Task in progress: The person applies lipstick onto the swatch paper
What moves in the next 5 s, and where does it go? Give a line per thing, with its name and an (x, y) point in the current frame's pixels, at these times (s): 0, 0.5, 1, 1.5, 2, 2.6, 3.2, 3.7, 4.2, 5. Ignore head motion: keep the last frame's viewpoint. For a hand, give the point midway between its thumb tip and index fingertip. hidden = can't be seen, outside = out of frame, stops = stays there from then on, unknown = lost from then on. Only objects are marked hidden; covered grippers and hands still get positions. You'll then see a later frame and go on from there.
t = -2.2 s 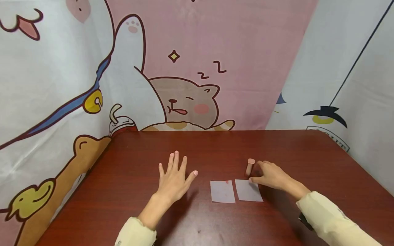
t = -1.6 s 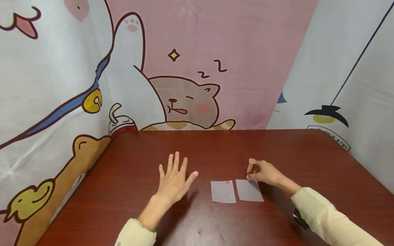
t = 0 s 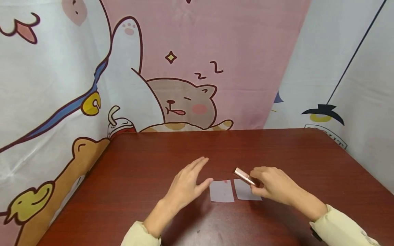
rose-gold tube of red lipstick: (251, 180) (247, 199) (245, 201) (245, 201) (246, 203) (245, 205) (248, 208) (258, 200) (254, 199) (250, 194)
rose-gold lipstick cap: (241, 174) (231, 195) (232, 199) (230, 198) (232, 201) (234, 204) (236, 207) (208, 196) (208, 205) (209, 220)
left hand: (215, 170) (239, 197) (237, 203) (234, 203) (236, 205) (236, 207) (236, 209) (216, 199) (214, 211) (219, 219)
right hand: (259, 186) (255, 204) (253, 205) (246, 205) (245, 206) (244, 208) (247, 211) (264, 205) (259, 206) (254, 202)

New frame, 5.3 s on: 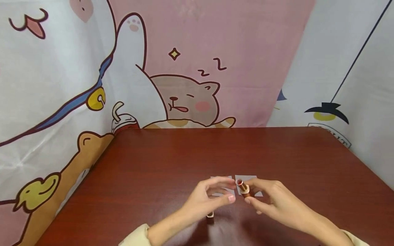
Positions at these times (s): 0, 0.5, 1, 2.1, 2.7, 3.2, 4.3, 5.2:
rose-gold tube of red lipstick: (244, 189) (238, 186) (238, 186) (245, 188) (243, 186) (245, 187) (245, 169) (228, 170)
left hand: (240, 192) (241, 184) (240, 183) (248, 187) (247, 185) (248, 184) (220, 189) (220, 198)
right hand: (248, 197) (244, 194) (247, 190) (253, 197) (253, 194) (255, 193) (253, 169) (231, 169)

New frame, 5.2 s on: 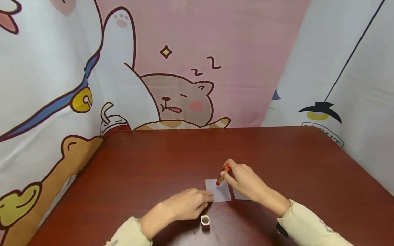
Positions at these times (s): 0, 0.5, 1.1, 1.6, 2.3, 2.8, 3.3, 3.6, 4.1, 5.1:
rose-gold tube of red lipstick: (223, 174) (220, 170) (220, 171) (219, 172) (217, 174) (217, 177) (218, 179) (219, 180) (219, 182) (220, 187)
right hand: (227, 173) (224, 171) (223, 171) (222, 173) (221, 176) (221, 178) (222, 181) (222, 183) (223, 184) (224, 192)

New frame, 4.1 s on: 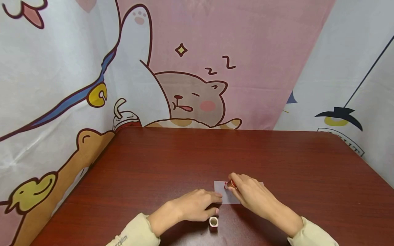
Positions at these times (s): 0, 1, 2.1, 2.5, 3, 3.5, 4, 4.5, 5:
rose-gold tube of red lipstick: (230, 184) (231, 190) (232, 193) (232, 193) (232, 193) stops
right hand: (234, 187) (236, 195) (236, 196) (236, 197) stops

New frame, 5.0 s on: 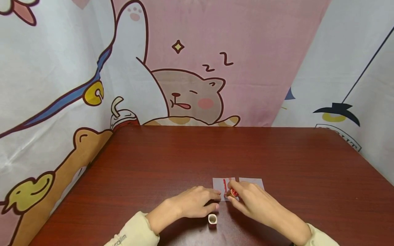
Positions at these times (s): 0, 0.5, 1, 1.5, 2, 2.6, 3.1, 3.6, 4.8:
rose-gold tube of red lipstick: (232, 193) (232, 193) (233, 194) (233, 194) (233, 194) (234, 196) (234, 196) (233, 195) (250, 188)
right hand: (234, 197) (234, 197) (234, 198) (235, 199) (235, 199) (235, 200) (235, 200) (235, 198) (254, 188)

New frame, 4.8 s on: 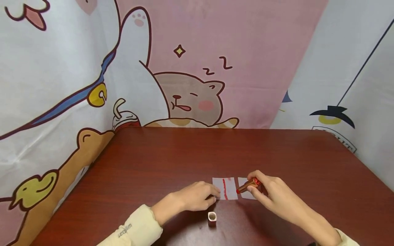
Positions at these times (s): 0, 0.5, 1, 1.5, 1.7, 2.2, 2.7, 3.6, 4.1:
rose-gold tube of red lipstick: (248, 186) (255, 182) (263, 179) (263, 175) (263, 175) (260, 174) (255, 172) stops
left hand: (223, 199) (222, 194) (243, 196) (248, 197) (248, 199) stops
right hand: (252, 186) (259, 183) (266, 179) (266, 174) (266, 174) (264, 173) (257, 172) unknown

